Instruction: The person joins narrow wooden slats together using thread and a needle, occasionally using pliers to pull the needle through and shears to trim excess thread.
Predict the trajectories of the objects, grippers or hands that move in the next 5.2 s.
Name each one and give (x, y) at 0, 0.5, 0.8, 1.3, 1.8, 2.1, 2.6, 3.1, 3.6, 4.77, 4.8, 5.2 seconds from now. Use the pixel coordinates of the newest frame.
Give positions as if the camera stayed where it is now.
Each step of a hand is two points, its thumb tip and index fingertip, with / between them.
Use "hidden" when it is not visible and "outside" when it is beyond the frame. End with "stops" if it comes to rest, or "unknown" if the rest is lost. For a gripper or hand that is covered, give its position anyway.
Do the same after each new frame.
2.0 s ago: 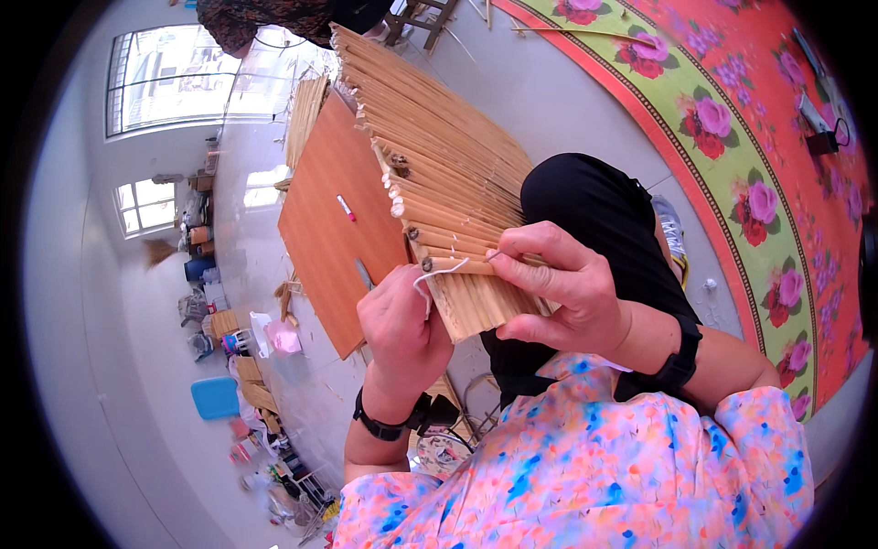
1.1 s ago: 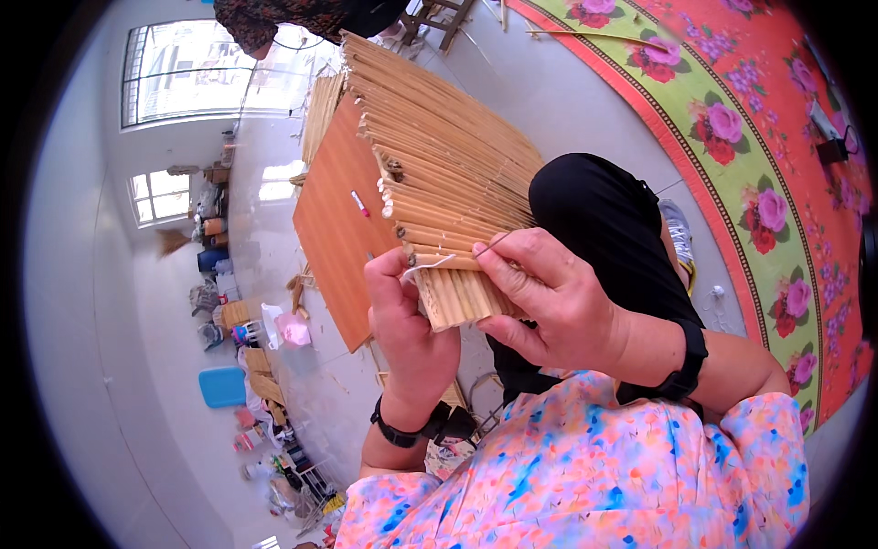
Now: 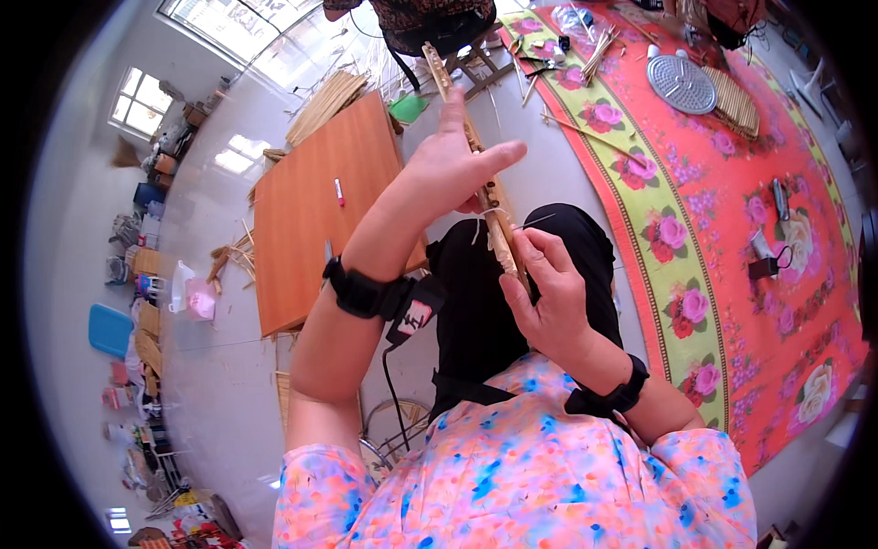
panel of joined wooden slats: (476, 165) (444, 175) (463, 172) (538, 195) (611, 206) (579, 205) (543, 171) (535, 174) (535, 179) (502, 163) stops
rusty brown pliers: hidden (380, 248) (380, 248) (380, 248) (380, 248) (380, 248) (380, 248) (380, 248) (392, 233) (503, 192) stops
long metal needle: (536, 220) (450, 205) hidden hidden hidden hidden hidden hidden hidden hidden hidden hidden
white thread: (491, 211) (411, 230) (438, 301) (546, 296) (642, 290) hidden hidden hidden hidden hidden hidden hidden
left hand: (510, 152)/(451, 102) (386, 191)/(362, 139) (403, 258)/(362, 202) (473, 273)/(442, 217) (558, 304)/(553, 250) (574, 322)/(579, 267) (585, 286)/(562, 217) (605, 293)/(575, 217) (411, 237)/(394, 226) (548, 234)/(534, 221) stops
right hand: (505, 279)/(516, 230) (460, 266)/(454, 219) (556, 284)/(564, 260) (584, 260)/(586, 227) (660, 189)/(650, 196) (633, 178)/(625, 182) (639, 123)/(611, 150) (604, 149)/(629, 168) (618, 161)/(646, 194) (564, 171)/(580, 175) (562, 171)/(579, 174) (549, 170)/(581, 182)

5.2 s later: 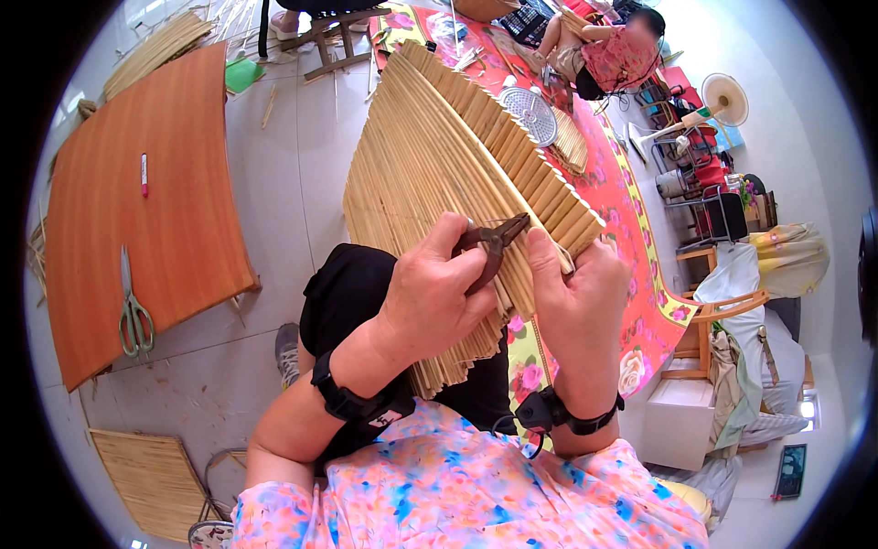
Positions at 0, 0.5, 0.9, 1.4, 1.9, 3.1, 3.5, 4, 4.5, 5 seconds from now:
panel of joined wooden slats: (450, 189) (441, 185) (437, 185) (438, 185) (435, 184) (432, 196) (439, 191) (443, 205) (441, 196) (443, 191)
rusty brown pliers: (490, 243) (448, 258) (472, 245) (467, 249) (462, 245) (434, 259) (459, 248) (375, 264) (446, 250) (477, 251)
left hand: (481, 285)/(474, 269) (433, 300)/(424, 291) (460, 283)/(456, 266) (446, 289)/(441, 283) (447, 277)/(444, 271) (423, 299)/(427, 293) (445, 279)/(450, 260) (366, 257)/(385, 276) (451, 302)/(442, 289) (475, 305)/(462, 294)
right hand: (531, 229)/(542, 242) (512, 236)/(533, 260) (509, 232)/(531, 259) (511, 231)/(527, 254) (515, 231)/(532, 262) (524, 229)/(527, 227) stops

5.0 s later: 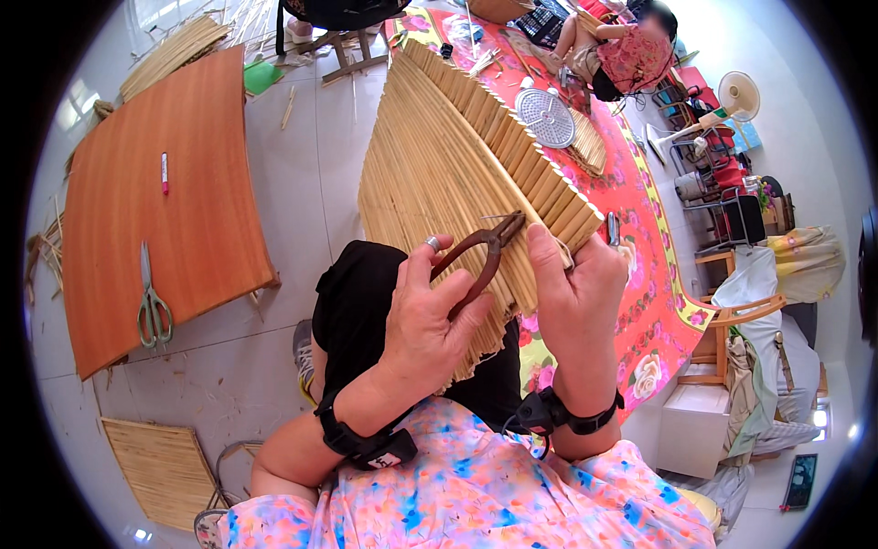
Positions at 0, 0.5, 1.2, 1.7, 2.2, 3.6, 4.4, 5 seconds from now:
panel of joined wooden slats: (456, 189) (453, 185) (456, 203) (441, 207) (452, 209) (457, 169) (417, 174) (435, 169)
rusty brown pliers: (487, 247) (493, 237) (354, 239) (265, 229) (226, 254) (193, 270) stops
long metal needle: (502, 215) (503, 217) (358, 205) (278, 188) hidden hidden hidden hidden
white thread: (567, 254) (564, 259) (507, 211) (528, 203) (528, 206) (532, 215) (562, 244) (556, 242)
left hand: (487, 302)/(475, 291) (490, 292)/(475, 286) (378, 286)/(364, 298) (285, 251)/(284, 263) (239, 264)/(232, 265) (508, 219)/(493, 209) (575, 150)/(545, 170) (534, 168)/(518, 182)
right hand: (535, 225)/(538, 224) (526, 229)/(537, 231) (544, 217)/(556, 225) (604, 221)/(618, 194) (607, 237)/(602, 226) (547, 250)/(570, 219) (537, 224)/(538, 209) (530, 237)/(536, 232)

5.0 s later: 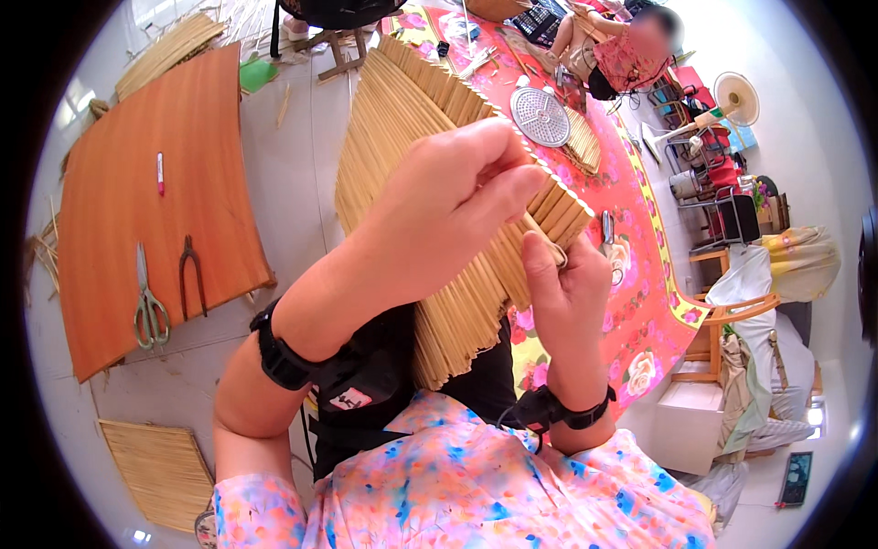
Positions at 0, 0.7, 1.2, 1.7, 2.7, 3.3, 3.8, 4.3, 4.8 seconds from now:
panel of joined wooden slats: (432, 172) (473, 214) (457, 182) (449, 188) (405, 181) (408, 223) (391, 234) (428, 211) (428, 211)
green-handled shears: (147, 299) (147, 299) (147, 299) (147, 299) (147, 299) (147, 299) (147, 299) (151, 290) (218, 261)
white thread: (551, 247) (483, 200) (522, 255) (454, 194) (520, 257) (524, 213) (510, 220) (498, 218) (499, 226)
left hand: (531, 174)/(515, 188) (465, 221)/(470, 201) (514, 272)/(531, 247) (488, 211)/(490, 214) (499, 255)/(495, 247) (186, 294)/(171, 295) (186, 280)/(167, 282) (160, 307)/(145, 307) (284, 302)/(274, 268)
right hand: (525, 240)/(532, 235) (555, 259)/(562, 248) (545, 273)/(550, 267) (541, 244)/(552, 222) (526, 242)/(515, 228) (560, 203)/(553, 187) (538, 201)/(519, 186) (512, 166)/(498, 159) (512, 175)/(465, 168)

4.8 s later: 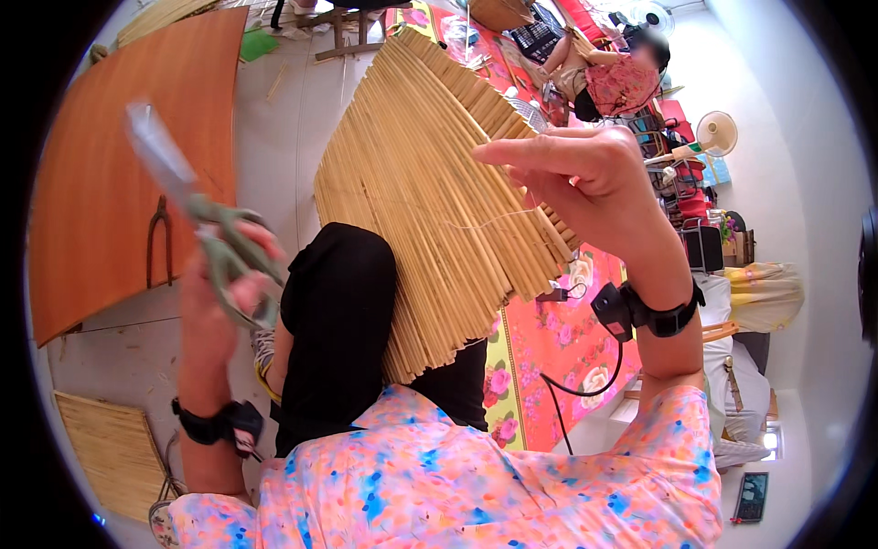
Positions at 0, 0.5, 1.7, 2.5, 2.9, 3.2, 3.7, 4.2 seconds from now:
green-handled shears: (206, 213) (449, 283) (445, 285) (451, 285) (455, 284) (424, 280) (329, 261) (377, 305)
left hand: (264, 273)/(258, 234) (410, 329)/(406, 295) (410, 327)/(403, 304) (418, 324)/(414, 303) (424, 322)/(418, 302) (406, 320)/(402, 298) (336, 303)/(329, 275) (345, 337)/(339, 311)
right hand: (524, 168)/(485, 153) (533, 164)/(495, 143) (518, 168)/(489, 143) (511, 168)/(483, 145) (510, 171)/(480, 145) (626, 136)/(631, 69) (562, 271)/(559, 245) (509, 321)/(509, 292)

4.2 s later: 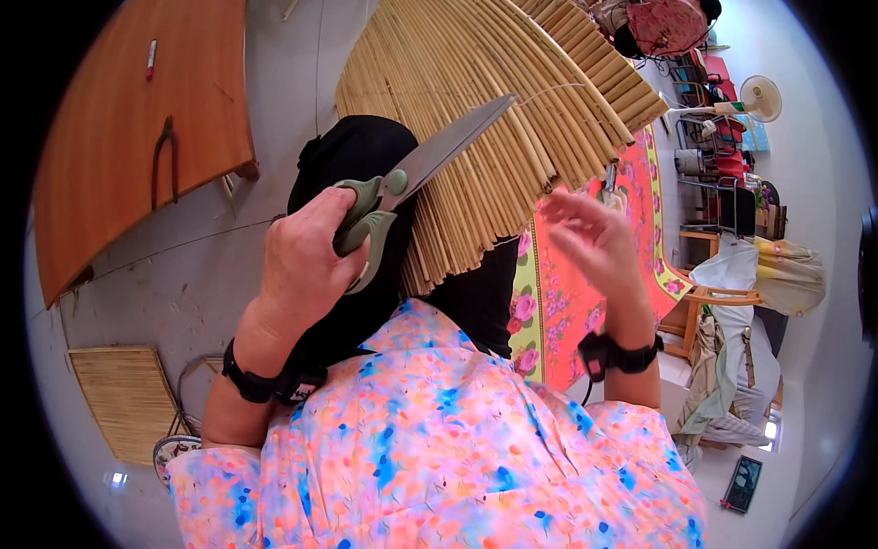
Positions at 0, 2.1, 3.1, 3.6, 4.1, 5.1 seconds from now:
panel of joined wooden slats: (487, 103) (487, 103) (487, 103) (443, 154) (459, 108) (398, 33)
green-handled shears: (397, 183) (422, 320) (253, 256) (410, 203) (435, 141) outside
left hand: (360, 233)/(354, 202) (431, 408)/(416, 387) (286, 341)/(273, 302) (425, 277)/(392, 239) (460, 200)/(428, 175) (431, 71)/(398, 58)
right hand: (547, 230)/(549, 198) (584, 268)/(576, 275) (524, 255)/(510, 245) (418, 313)/(412, 289) (419, 288)/(417, 266) (420, 224)/(418, 214)

